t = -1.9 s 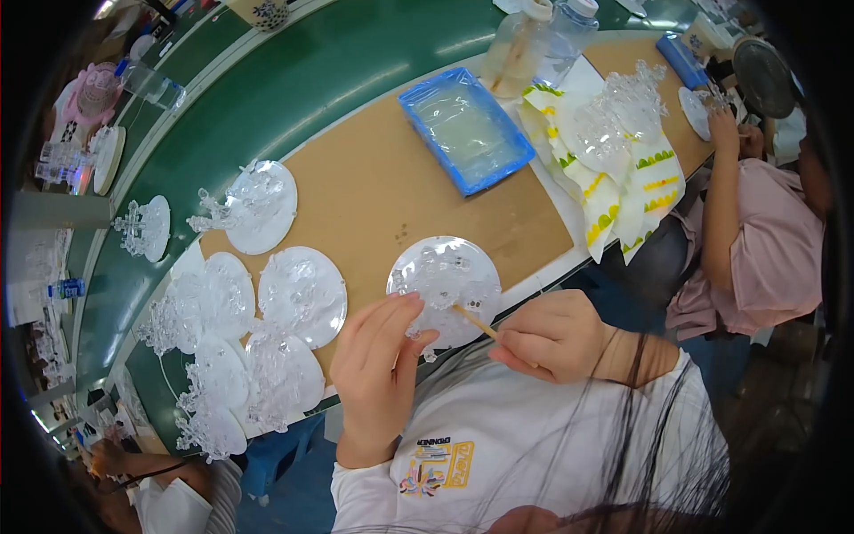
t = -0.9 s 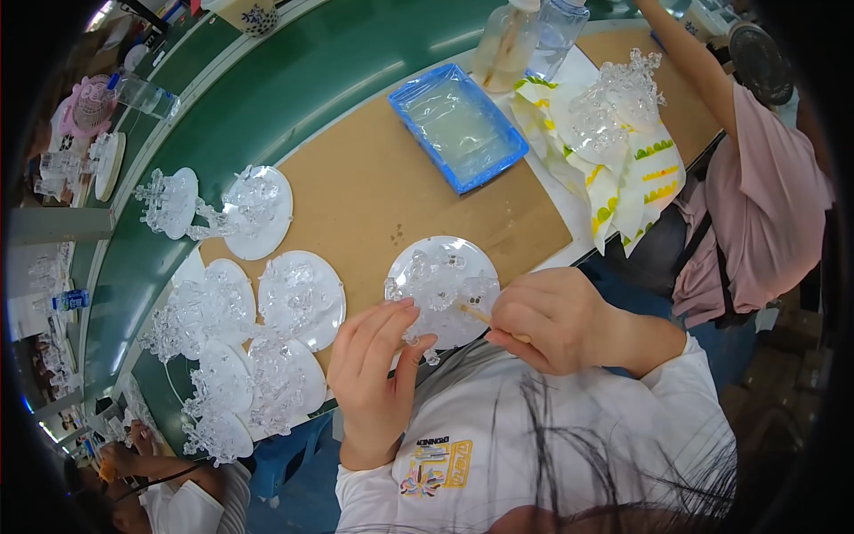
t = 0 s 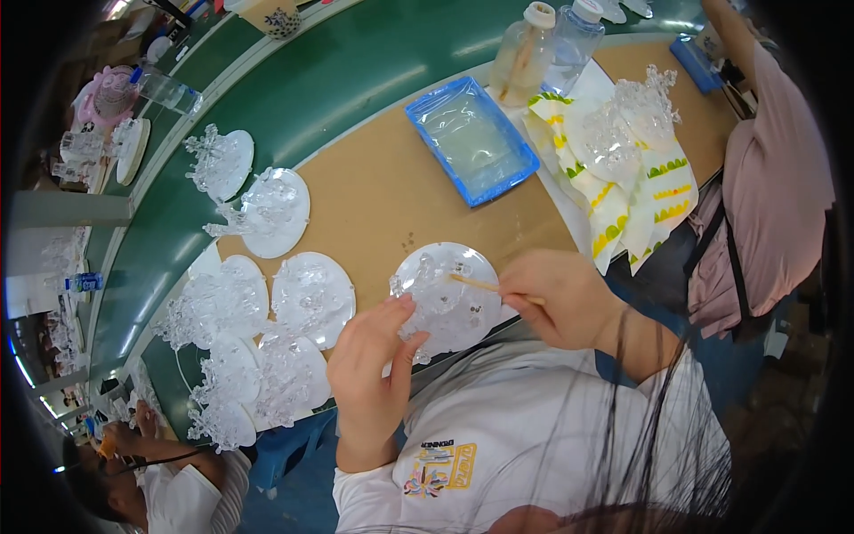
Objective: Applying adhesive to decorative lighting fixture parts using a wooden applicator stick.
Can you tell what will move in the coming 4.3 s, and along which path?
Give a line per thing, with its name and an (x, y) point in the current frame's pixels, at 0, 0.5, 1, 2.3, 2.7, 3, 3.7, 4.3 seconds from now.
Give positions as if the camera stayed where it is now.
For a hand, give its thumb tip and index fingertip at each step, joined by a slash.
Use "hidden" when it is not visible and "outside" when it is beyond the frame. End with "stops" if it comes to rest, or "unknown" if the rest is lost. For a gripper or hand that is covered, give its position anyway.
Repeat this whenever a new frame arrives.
wooden applicator stick: (495, 288) (509, 291) (505, 288) (538, 273) (547, 252) (512, 232) (541, 276) (540, 316)
clear ornament on white round base: (223, 163) (223, 163) (299, 102) (371, 178) stops
left hand: (420, 337)/(407, 308) (213, 148)/(206, 110) (259, 95)/(266, 89) (410, 337)/(403, 303) (402, 333)/(401, 304) (391, 328)/(389, 302) (386, 322)/(383, 300) (378, 324)/(379, 304)
right hand: (507, 304)/(509, 297) (521, 291)/(523, 287) (526, 294)/(523, 292) (566, 262)/(558, 266) (570, 237)/(562, 246) (533, 223)/(528, 230) (566, 272)/(559, 280) (563, 308)/(558, 310)

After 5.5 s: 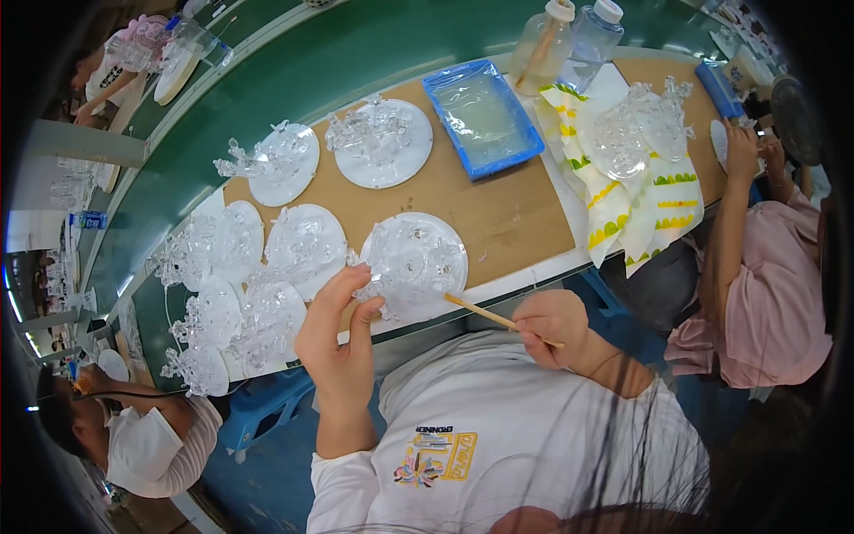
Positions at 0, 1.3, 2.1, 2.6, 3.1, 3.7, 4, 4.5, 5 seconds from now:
wooden applicator stick: (504, 322) (479, 303) (509, 305) (565, 166) (522, 265) (476, 287) (495, 294) (506, 282) (490, 222)
clear ornament on white round base: (412, 266) (406, 270) (408, 271) (399, 249) (397, 240) stops
left hand: (370, 299)/(360, 277) (380, 313)/(363, 294) (375, 315)/(364, 295) (373, 287)/(371, 271) (393, 283)/(386, 268) (393, 283)/(389, 266) (395, 282)/(388, 267) (392, 285)/(393, 269) (387, 285)/(390, 268)
right hand: (517, 330)/(519, 326) (494, 319)/(499, 314) (521, 320)/(520, 319) (583, 164)/(582, 176) (542, 269)/(542, 269) (488, 298)/(490, 296) (505, 302)/(506, 303) (523, 276)/(522, 276) (511, 214)/(511, 220)

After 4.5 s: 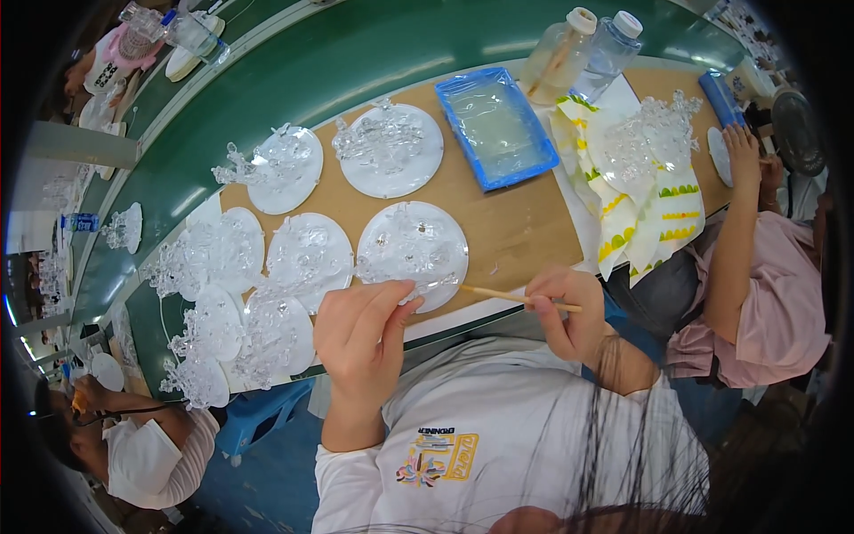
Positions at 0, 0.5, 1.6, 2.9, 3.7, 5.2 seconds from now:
wooden applicator stick: (520, 298) (505, 237) (498, 296) (521, 261) (518, 290) (519, 323)
clear ornament on white round base: (411, 256) (411, 256) (411, 263) (425, 243) (426, 243) (428, 268)
left hand: (405, 301)/(410, 287) (400, 301)/(406, 286) (426, 285)/(421, 274) (455, 254)/(461, 226) (462, 253)/(463, 227) (447, 250)/(437, 223)
right hand: (538, 292)/(537, 292) (527, 230)/(526, 235) (513, 302)/(513, 305) (544, 265)/(543, 264) (535, 294)/(533, 292) (523, 329)/(525, 330)

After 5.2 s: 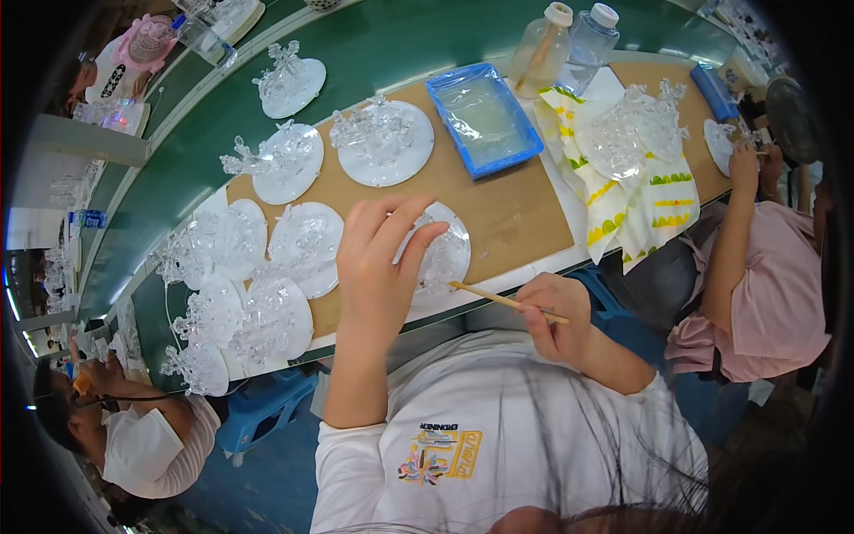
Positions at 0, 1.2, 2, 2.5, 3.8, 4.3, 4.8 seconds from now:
wooden applicator stick: (508, 303) (477, 306) (595, 279) (607, 273) (612, 223) (567, 241) (533, 218)
clear ornament on white round base: (419, 250) (412, 252) (224, 46) (300, 75) outside stops
white sheet with yellow and green pattern: (623, 180) (623, 180) hidden hidden (629, 187) (619, 196) (598, 197)
left hand: (435, 229)/(424, 201) (425, 228)/(425, 200) (175, 24)/(170, 22) (246, 44)/(244, 42) (449, 306)/(446, 297) (451, 277)/(449, 269) (435, 285)/(433, 277)
right hand: (513, 309)/(514, 310) (504, 307)/(499, 306) (639, 283)/(629, 279) (655, 279)/(643, 276) (566, 262)/(581, 274) (521, 282)/(537, 293) (497, 253)/(506, 257)

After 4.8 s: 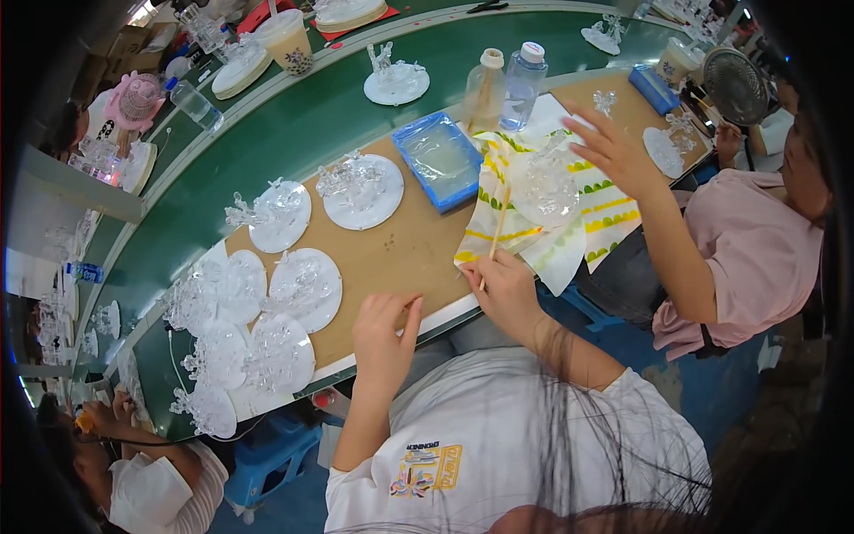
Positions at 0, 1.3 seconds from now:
white sheet with yellow and green pattern: (550, 210) (551, 192)

